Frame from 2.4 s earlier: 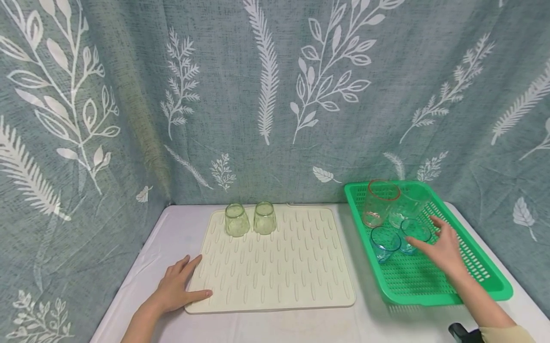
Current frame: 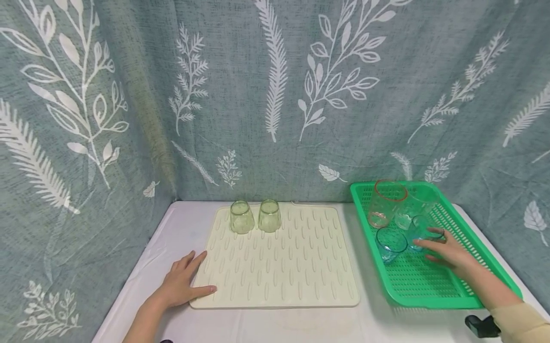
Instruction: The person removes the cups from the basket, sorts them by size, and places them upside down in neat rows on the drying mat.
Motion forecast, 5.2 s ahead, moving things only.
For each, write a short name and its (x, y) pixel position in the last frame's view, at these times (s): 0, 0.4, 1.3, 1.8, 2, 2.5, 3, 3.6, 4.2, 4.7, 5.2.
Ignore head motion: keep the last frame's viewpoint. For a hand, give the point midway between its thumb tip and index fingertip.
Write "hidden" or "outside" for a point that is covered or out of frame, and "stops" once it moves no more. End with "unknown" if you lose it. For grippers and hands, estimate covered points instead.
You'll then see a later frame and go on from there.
small blue glass: (423, 234) (430, 225) (396, 221) (359, 225) (343, 233) (319, 251) (313, 256) (303, 261) (297, 270) (297, 269) (293, 261)
right hand: (408, 233) (410, 226) (379, 218) (344, 225) (329, 232) (306, 250) (301, 256) (294, 260) (284, 270) (285, 261) (289, 254)

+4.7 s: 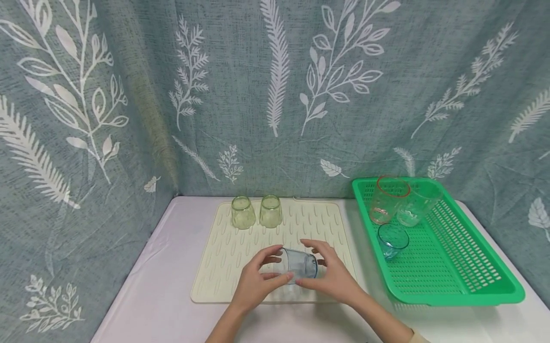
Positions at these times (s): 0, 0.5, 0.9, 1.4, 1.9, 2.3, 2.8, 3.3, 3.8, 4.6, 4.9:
small blue glass: (298, 265) (294, 257) (292, 256) (290, 256) (295, 247) (301, 233) (304, 222) (304, 215) (299, 211) stops
left hand: (276, 255) (268, 249) (266, 248) (265, 250) (234, 255) (208, 257) (205, 261) unknown
right hand: (286, 257) (290, 250) (289, 251) (289, 250) (291, 240) (298, 226) (299, 213) (296, 207) (290, 204) stops

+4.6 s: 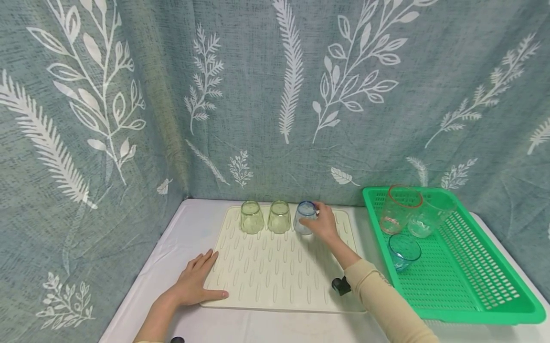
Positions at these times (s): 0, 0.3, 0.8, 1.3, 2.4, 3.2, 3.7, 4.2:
right hand: (295, 210) (296, 210) (307, 211) (309, 214) (362, 218) (395, 232) (396, 242) (390, 249)

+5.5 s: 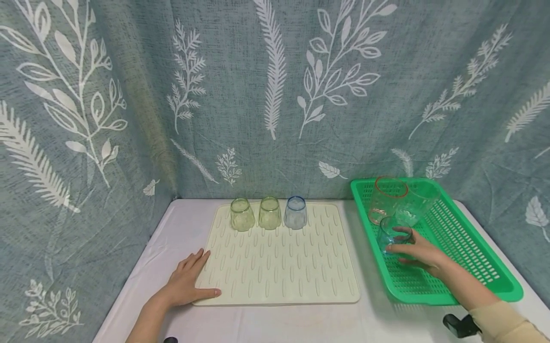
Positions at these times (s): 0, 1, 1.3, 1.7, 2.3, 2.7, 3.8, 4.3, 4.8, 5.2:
small blue glass: (394, 235) (388, 220) (368, 224) (343, 231) (315, 248) (306, 255) (302, 261) (294, 251) (291, 250) (298, 242)
left hand: (206, 268) (206, 268) (207, 268) (216, 256) (259, 249) (270, 253) (278, 253) (266, 246) (263, 246) (251, 252)
right hand: (376, 236) (368, 219) (351, 224) (327, 232) (302, 249) (295, 256) (287, 258) (291, 246) (289, 246) (296, 236)

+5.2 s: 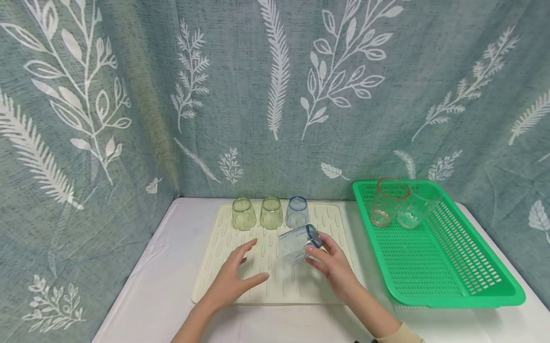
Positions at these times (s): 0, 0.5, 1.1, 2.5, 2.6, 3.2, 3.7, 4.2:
small blue glass: (298, 244) (320, 226) (328, 217) (324, 213) stops
left hand: (252, 252) (211, 258) (206, 263) unknown
right hand: (297, 238) (315, 220) (322, 209) (313, 207) (313, 207) (316, 199) (330, 185) (380, 170)

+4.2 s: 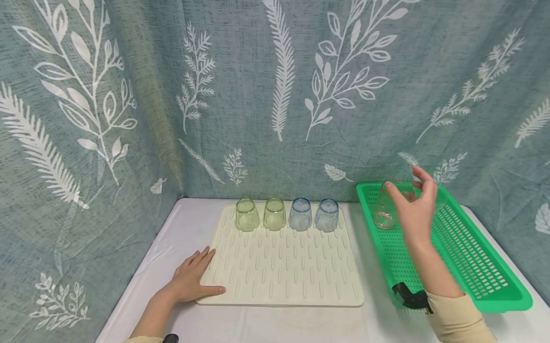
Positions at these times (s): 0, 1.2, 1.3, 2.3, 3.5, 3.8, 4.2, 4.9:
tall clear glass: (436, 202) (436, 202) (436, 202) (421, 208) (439, 192) (438, 188) (408, 197) (347, 220)
right hand: (385, 174) (422, 198) (420, 200) (409, 208) (423, 189) (421, 186) (391, 193) (334, 224)

